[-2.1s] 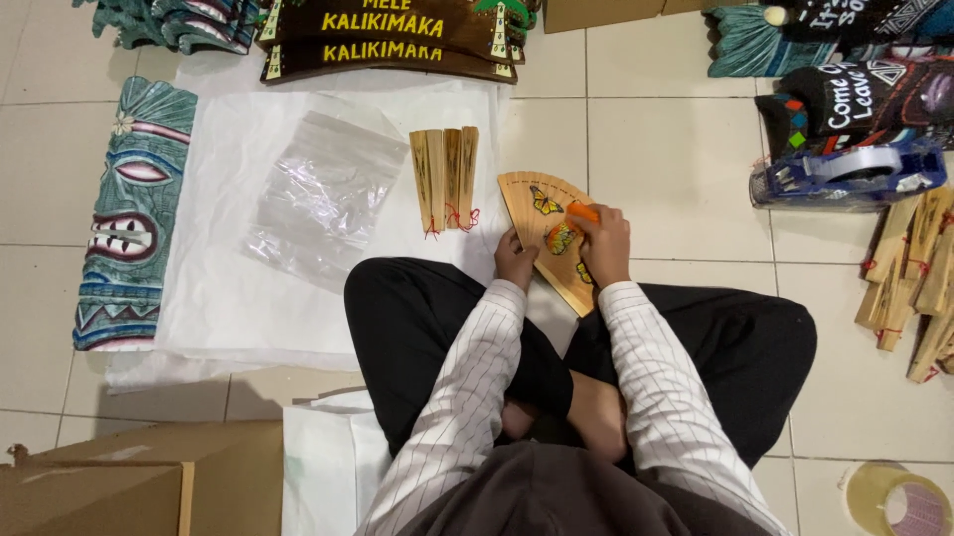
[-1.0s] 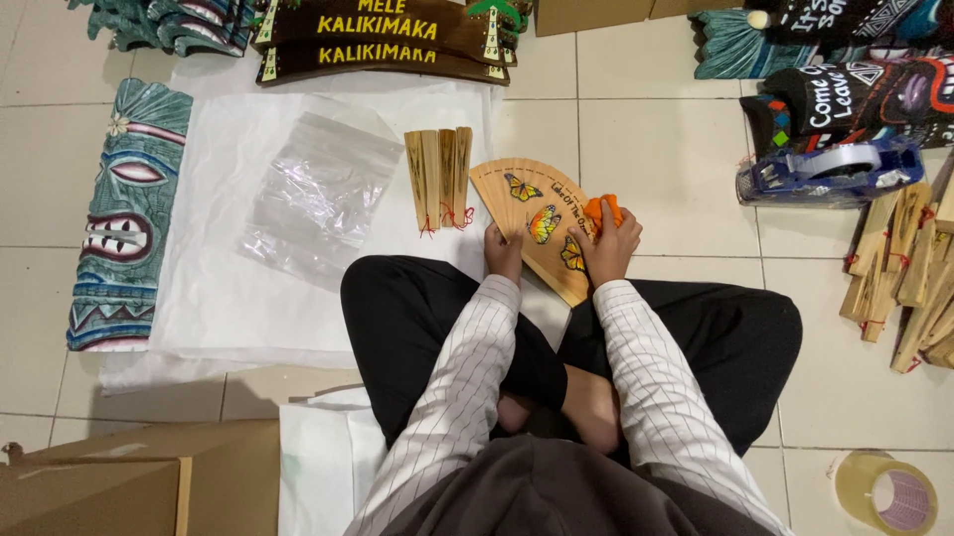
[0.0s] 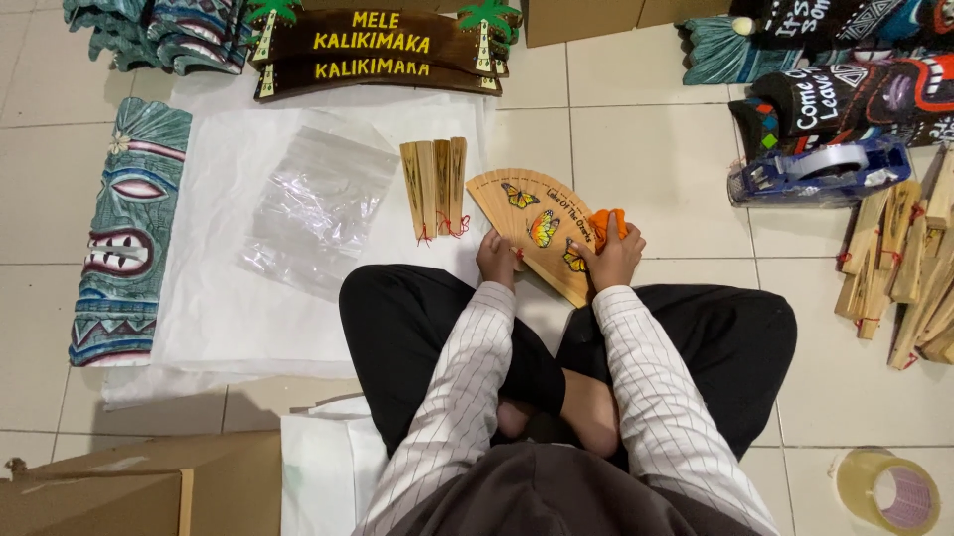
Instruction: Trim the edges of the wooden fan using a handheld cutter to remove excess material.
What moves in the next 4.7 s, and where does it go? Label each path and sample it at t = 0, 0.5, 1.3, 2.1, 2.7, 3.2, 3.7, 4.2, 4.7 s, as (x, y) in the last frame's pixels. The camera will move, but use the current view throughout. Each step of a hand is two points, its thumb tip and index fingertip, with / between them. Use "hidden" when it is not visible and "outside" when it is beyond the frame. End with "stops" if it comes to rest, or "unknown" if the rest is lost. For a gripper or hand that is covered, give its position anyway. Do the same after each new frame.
orange cloth: (605, 226) (614, 226) (615, 229) (600, 207) (561, 217) (576, 196) (649, 197) (649, 224) (646, 227)
left hand: (509, 235)/(500, 221) (541, 248)/(532, 232) (546, 258)/(526, 233) (548, 260)/(527, 232) (554, 265)/(531, 234) (553, 266)/(531, 235) (558, 255)/(523, 221) (549, 248)/(517, 250) (520, 235)/(521, 242)
right hand: (571, 245)/(612, 214) (576, 244)/(622, 215) (600, 241)/(621, 221) (601, 230)/(594, 207) (561, 227)/(557, 222) (580, 205)/(573, 200) (661, 206)/(652, 188) (644, 246)/(654, 219) (638, 250)/(653, 224)

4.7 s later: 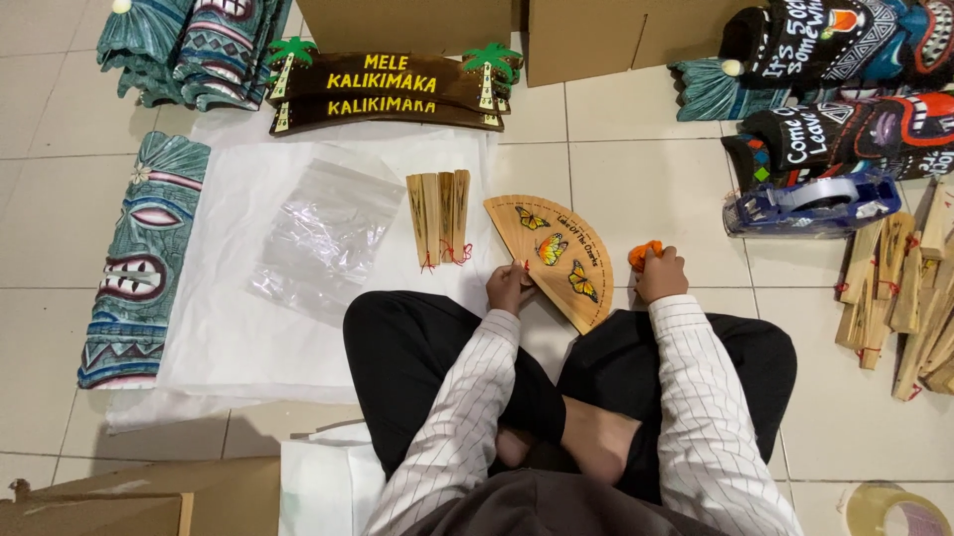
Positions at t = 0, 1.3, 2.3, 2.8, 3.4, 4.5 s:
open wooden fan with butterflies: (553, 250) (547, 252) (541, 258) (542, 257) (548, 264) (530, 250)
orange cloth: (644, 255) (643, 258) (652, 249) (618, 252) (605, 251) (592, 273)
left hand: (519, 262)/(521, 269) (520, 258)/(520, 262) (532, 276)/(519, 268) (534, 277)/(518, 265) (540, 286)/(529, 271) (531, 275)/(510, 262)
right hand: (636, 277)/(651, 252) (634, 283)/(649, 255) (656, 253)/(650, 244) (628, 264)/(621, 246) (604, 268)/(604, 255) (603, 288)/(585, 271)

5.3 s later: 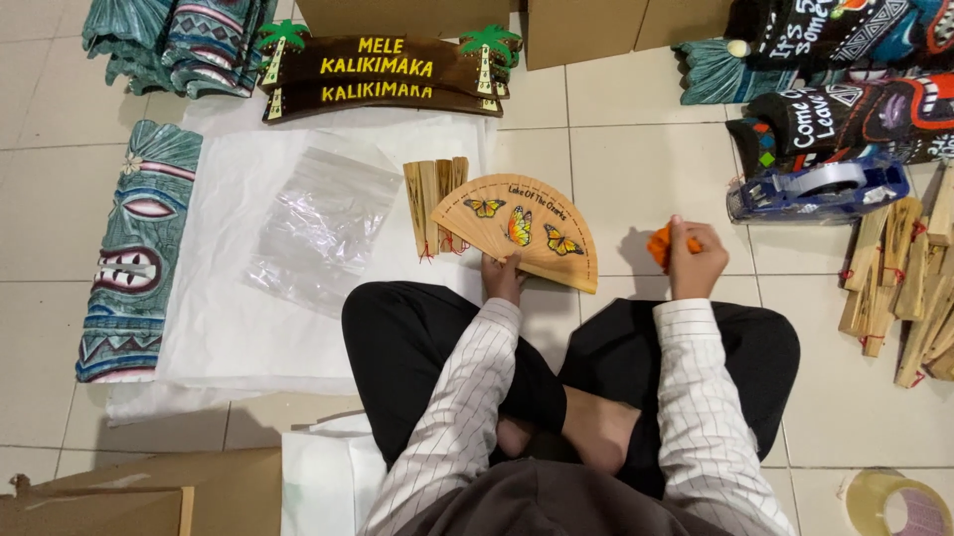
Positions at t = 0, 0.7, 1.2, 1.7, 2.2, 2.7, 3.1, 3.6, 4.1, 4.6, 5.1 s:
open wooden fan with butterflies: (520, 226) (524, 226) (541, 237) stops
orange cloth: (666, 244) (643, 243) (586, 237) (590, 232) (624, 232) (618, 196) (641, 183) (557, 248) (626, 221) (564, 229) (594, 214)
left hand: (521, 250)/(494, 240) (528, 252)/(495, 237) (547, 261)/(521, 236) (546, 269)/(525, 250) (548, 269)/(528, 252) (543, 266)/(525, 249) (543, 267)/(525, 249) (547, 271)/(527, 252) (544, 271)/(525, 255) (544, 273)/(527, 257) (526, 258)/(492, 244)
right hand: (672, 219)/(672, 243) (650, 235)/(667, 190) (580, 235)/(604, 218) (589, 239)/(582, 232) (633, 220)/(623, 216) (637, 189)/(663, 158) (657, 178)/(666, 140) (550, 259)/(539, 247) (623, 232)/(623, 220) (566, 235)/(560, 236) (598, 223)/(591, 218)

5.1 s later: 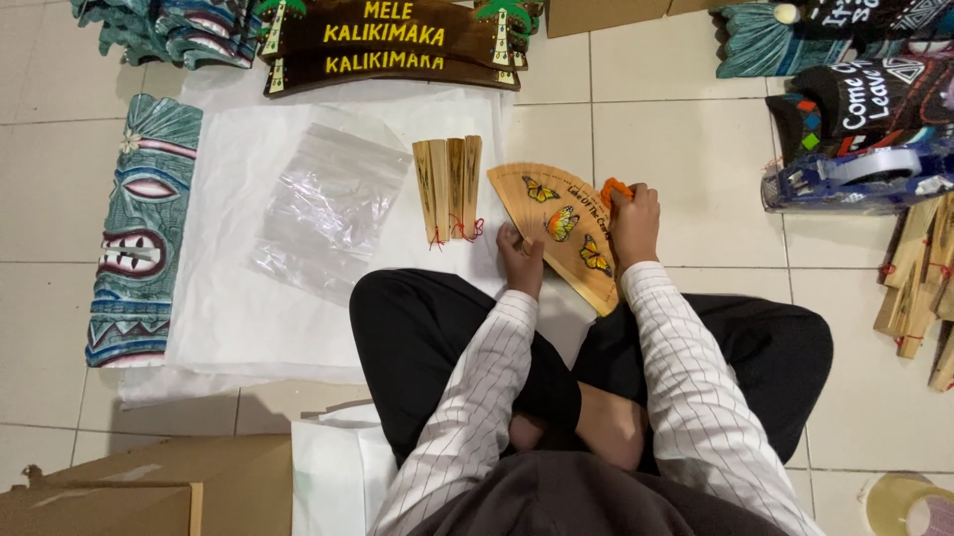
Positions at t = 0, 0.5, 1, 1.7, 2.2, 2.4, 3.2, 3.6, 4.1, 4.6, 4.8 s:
open wooden fan with butterflies: (560, 225) (566, 223) (568, 225) (577, 241) (576, 241) (577, 246) (581, 255) stops
orange cloth: (614, 194) (650, 210) (644, 214) (606, 220) (650, 209) (636, 211) (650, 213) (589, 222) (627, 209) (647, 208) (574, 229)
left hand: (541, 240)/(506, 224) (545, 240)/(527, 209) (566, 250)/(546, 219) (575, 268)/(549, 225) (570, 268)/(550, 226) (572, 273)/(553, 229) (570, 276)/(550, 223) (558, 246)/(548, 228) (554, 250)/(538, 224) (558, 251)/(543, 232) (559, 250)/(543, 232)
right hand: (618, 203)/(611, 198) (653, 206)/(659, 197) (647, 216)/(650, 207) (599, 224)/(592, 215) (650, 221)/(643, 211) (630, 225)/(626, 211) (649, 231)/(647, 213) (582, 232)/(571, 226) (627, 223)/(615, 214) (647, 227)/(641, 208) (577, 247)/(565, 232)

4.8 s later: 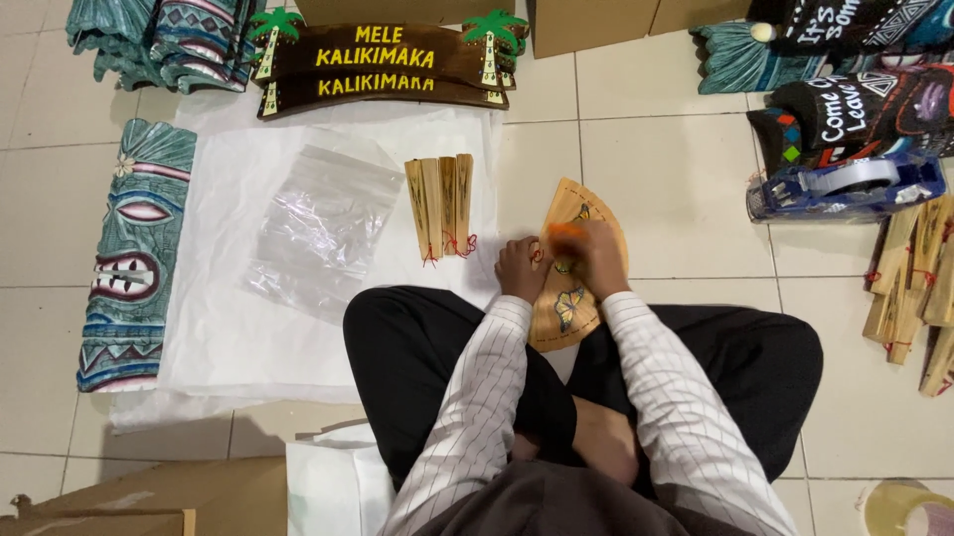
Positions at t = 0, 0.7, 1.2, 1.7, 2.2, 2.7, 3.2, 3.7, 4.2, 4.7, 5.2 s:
orange cloth: (565, 237) (618, 206) (579, 222) (601, 197) (647, 202) (621, 216) (604, 212) (578, 224) (597, 203) (587, 214) (617, 203)
right hand: (569, 254)/(556, 240) (620, 217)/(608, 207) (571, 236)/(565, 232) (599, 205)/(594, 204) (654, 216)/(642, 199) (624, 229)/(615, 217) (603, 221)/(595, 218) (580, 228)/(564, 231) (599, 214)/(591, 212) (592, 220)/(593, 207) (621, 214)/(613, 206)

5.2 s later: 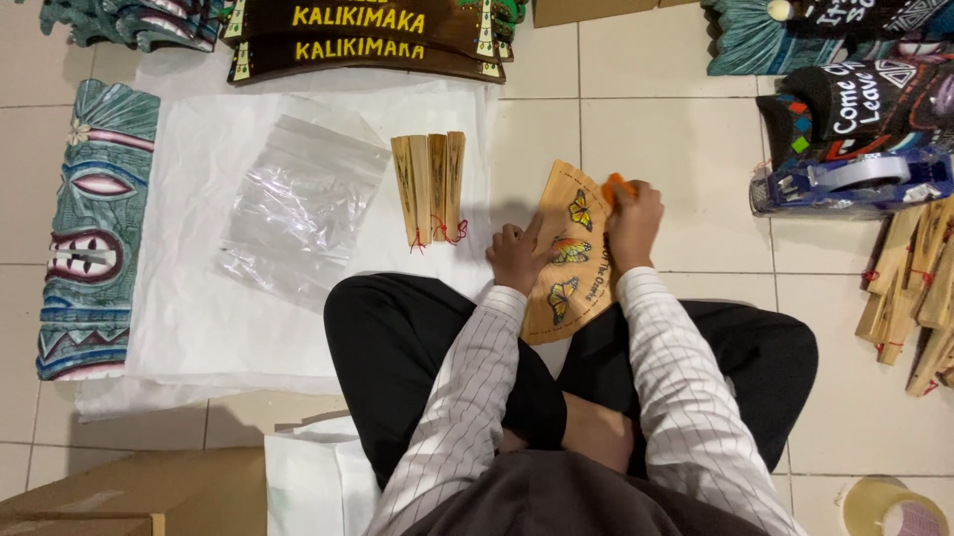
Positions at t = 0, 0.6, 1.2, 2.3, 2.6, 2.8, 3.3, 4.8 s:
open wooden fan with butterflies: (569, 252) (570, 252) (569, 255) (568, 257) (570, 252) (569, 253) (570, 251) (543, 186)
orange cloth: (617, 188) (595, 179) (555, 205) (540, 207) (573, 161) (592, 161) (670, 203) (650, 235)
left hand: (558, 252)/(538, 214) (557, 254)/(540, 218) (560, 253)/(538, 213) (558, 255)/(520, 208) (560, 256)/(519, 211) (563, 254)/(522, 212) (553, 245)/(533, 226) (536, 229)/(512, 208)
right hand: (621, 199)/(612, 190) (599, 187)/(590, 184) (556, 210)/(544, 203) (540, 218)/(535, 212) (571, 165)/(573, 153) (581, 162)/(592, 160) (657, 203)/(670, 187) (633, 211)/(644, 203)

